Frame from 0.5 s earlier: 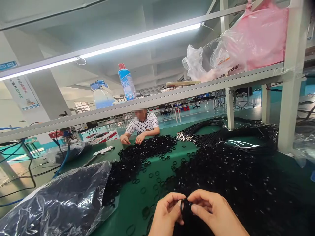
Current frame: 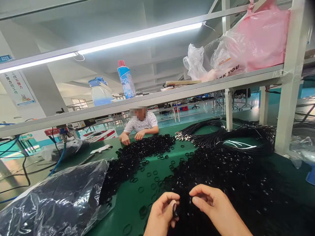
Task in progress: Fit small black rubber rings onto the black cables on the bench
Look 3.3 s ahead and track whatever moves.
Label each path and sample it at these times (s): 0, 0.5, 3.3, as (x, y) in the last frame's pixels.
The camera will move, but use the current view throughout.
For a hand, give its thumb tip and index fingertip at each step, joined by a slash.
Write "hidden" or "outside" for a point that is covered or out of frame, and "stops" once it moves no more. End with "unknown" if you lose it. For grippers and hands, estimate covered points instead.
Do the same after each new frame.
small black rubber ring: (175, 209) (177, 208) (181, 206)
left hand: (179, 199)/(178, 200) (186, 201)/(182, 210) (184, 203)/(180, 213)
right hand: (194, 198)/(190, 196) (191, 200)/(188, 200) (190, 202)/(190, 205)

